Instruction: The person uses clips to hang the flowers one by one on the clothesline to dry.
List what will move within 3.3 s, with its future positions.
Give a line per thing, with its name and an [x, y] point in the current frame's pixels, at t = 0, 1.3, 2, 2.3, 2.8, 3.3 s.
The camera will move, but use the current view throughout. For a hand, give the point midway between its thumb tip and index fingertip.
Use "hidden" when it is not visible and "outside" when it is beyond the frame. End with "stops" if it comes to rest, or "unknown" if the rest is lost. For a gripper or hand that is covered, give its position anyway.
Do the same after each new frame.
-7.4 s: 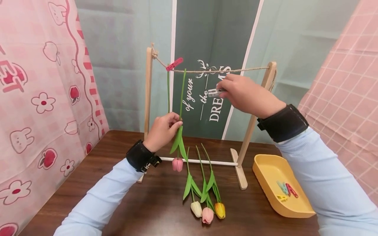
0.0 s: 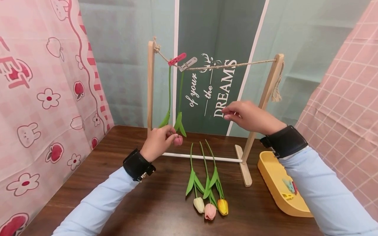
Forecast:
left hand: [179, 135] [181, 149] [183, 157] [183, 158] [182, 162] [181, 165]
right hand: [228, 116] [239, 146] [243, 158] [245, 161] [249, 164] [258, 165]

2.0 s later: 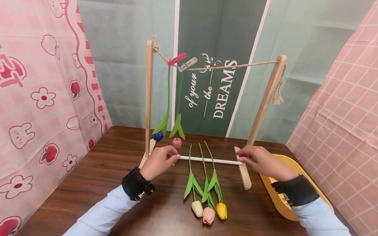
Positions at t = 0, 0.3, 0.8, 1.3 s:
left hand: [182, 159] [182, 160] [181, 164] [179, 167]
right hand: [243, 160] [245, 164] [249, 166] [258, 168]

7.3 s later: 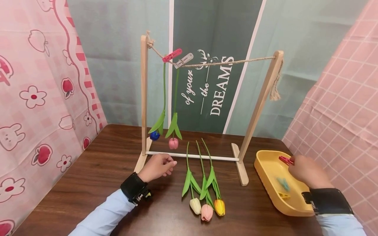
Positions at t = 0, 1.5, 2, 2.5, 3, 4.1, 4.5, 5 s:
red clothespin: hidden [246, 151] [238, 155] [233, 157] [233, 157] [232, 135] [232, 120] [229, 93]
white tulip: [189, 176] [189, 176] [189, 176] [189, 176] [190, 175] [193, 159] [194, 149] [195, 135]
left hand: [178, 167] [188, 165] [191, 168] [192, 170] [192, 171] [197, 154] [200, 145] [201, 133]

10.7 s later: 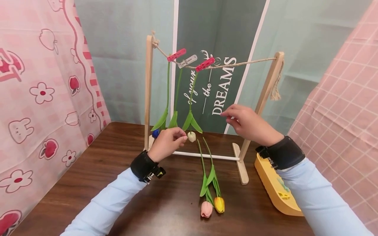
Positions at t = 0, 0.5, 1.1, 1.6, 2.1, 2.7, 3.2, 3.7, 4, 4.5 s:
left hand: [190, 139] [189, 147] [187, 157] [185, 163] [186, 167] [186, 170] [183, 171] [181, 171] stops
right hand: [228, 119] [226, 135] [229, 150] [240, 156] [254, 158] [274, 164] unknown

